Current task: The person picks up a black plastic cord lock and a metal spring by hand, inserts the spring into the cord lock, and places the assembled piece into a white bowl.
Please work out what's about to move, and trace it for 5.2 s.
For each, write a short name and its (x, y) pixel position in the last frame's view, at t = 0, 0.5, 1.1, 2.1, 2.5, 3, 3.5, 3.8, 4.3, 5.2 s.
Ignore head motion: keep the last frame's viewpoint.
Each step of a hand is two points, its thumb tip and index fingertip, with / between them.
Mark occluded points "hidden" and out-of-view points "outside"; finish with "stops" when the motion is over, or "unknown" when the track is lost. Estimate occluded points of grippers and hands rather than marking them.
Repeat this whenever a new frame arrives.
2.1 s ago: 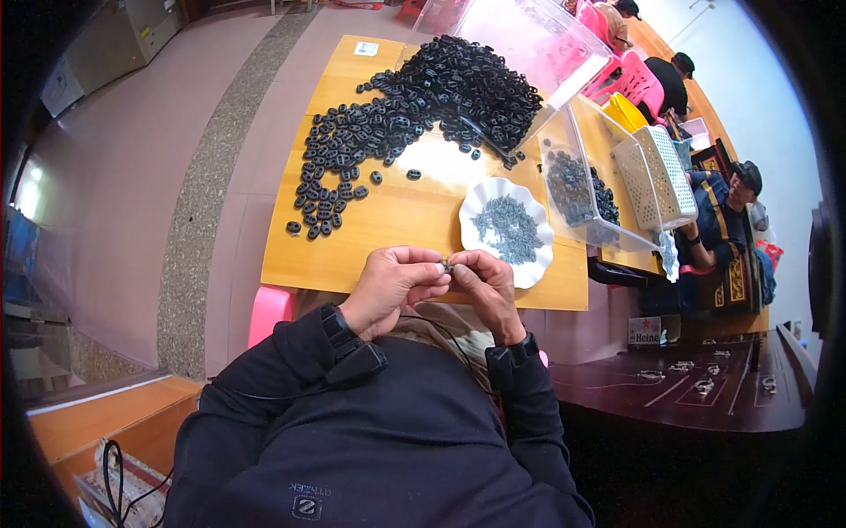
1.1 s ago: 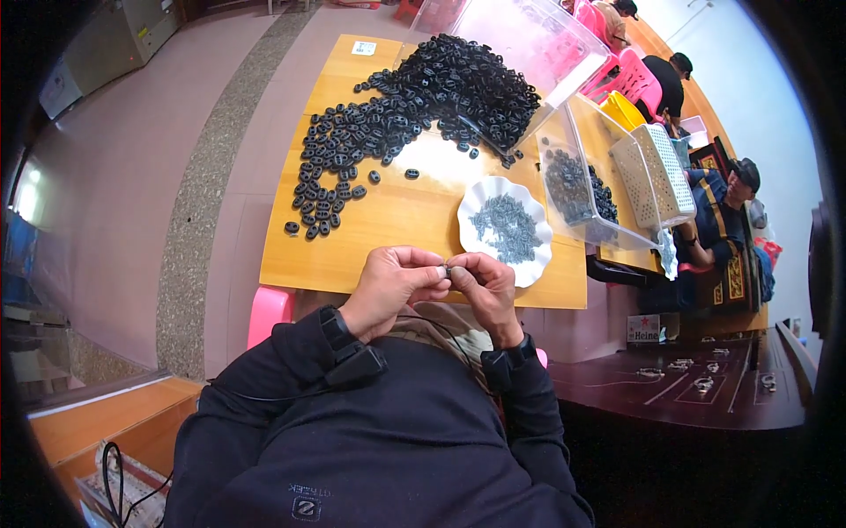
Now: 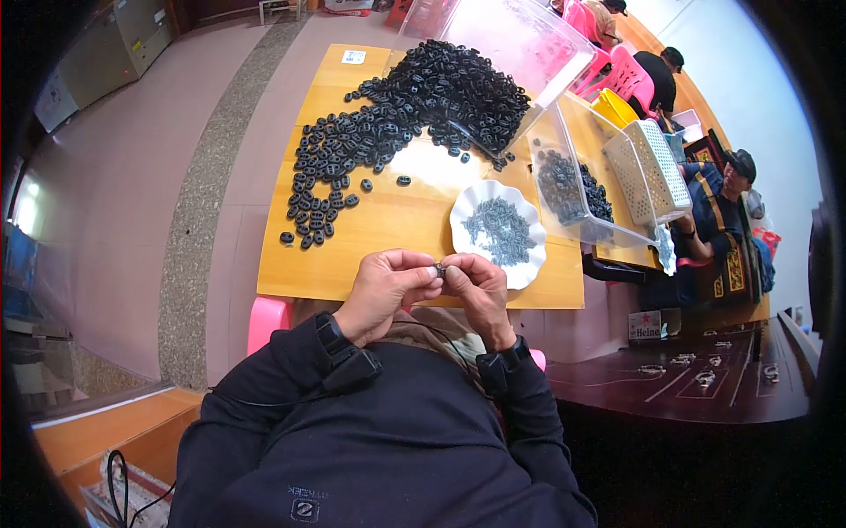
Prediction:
small black cord lock plunger: (440, 269) (438, 271) (442, 267) (402, 251) (397, 251) (413, 260) (413, 261) (415, 262) (404, 254) (397, 251)
left hand: (430, 269)/(433, 263) (429, 270)/(432, 263) (432, 266)/(437, 257) (395, 255)/(397, 244) (390, 254)/(391, 244) (402, 260)/(406, 256) (407, 265)/(409, 261) (408, 263)/(411, 260) (401, 258)/(402, 252) (392, 256)/(393, 249)
right hand: (451, 269)/(444, 264) (447, 272)/(442, 268) (453, 268)/(448, 262) outside (377, 498)/(342, 489) (420, 269)/(421, 253) (421, 275)/(422, 268) (422, 273)/(423, 264) (428, 272)/(429, 258) (421, 269)/(422, 261)

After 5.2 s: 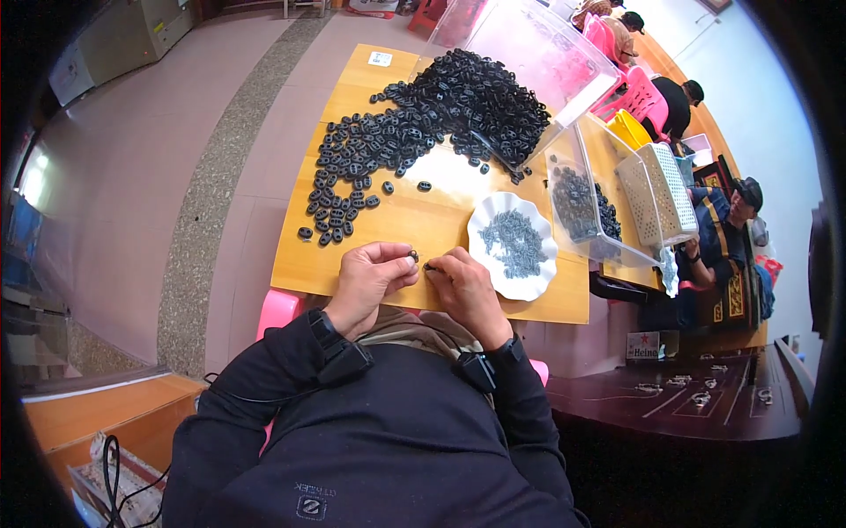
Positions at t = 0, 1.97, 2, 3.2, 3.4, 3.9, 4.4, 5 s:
black oval cord lock housing: (424, 186) (448, 258) (449, 259) (435, 264) stops
small black cord lock plunger: (428, 268) (420, 233) stops
right hand: (436, 275)/(436, 267) (449, 266)/(445, 248) (448, 267)/(445, 249) (442, 267)/(434, 258) (440, 268)/(433, 257) (434, 279)/(431, 261) (437, 278)/(435, 261) (438, 276)/(437, 260)

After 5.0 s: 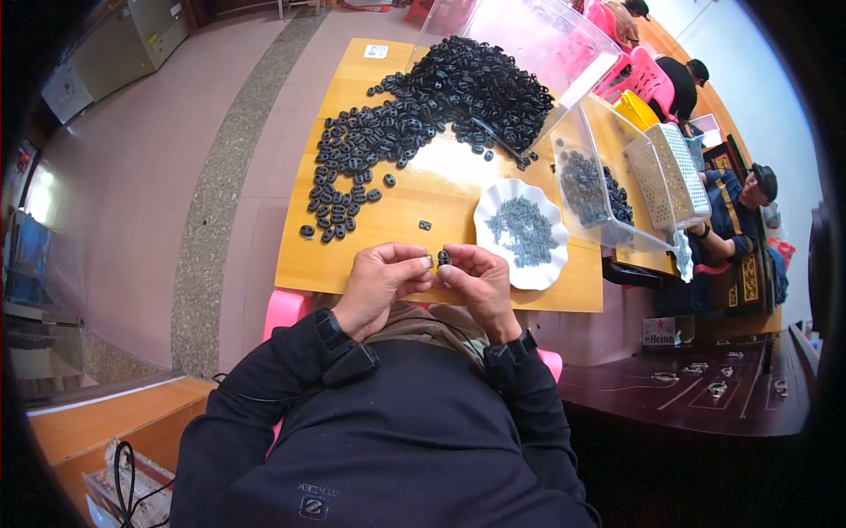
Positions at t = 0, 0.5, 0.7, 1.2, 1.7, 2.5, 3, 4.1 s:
left hand: (423, 259)/(425, 255) (426, 261)/(426, 257) (426, 262)/(427, 257) (427, 263)/(428, 258) (433, 272)/(433, 269) (434, 272)/(436, 267) (433, 276)/(433, 265) (428, 261)/(430, 258)

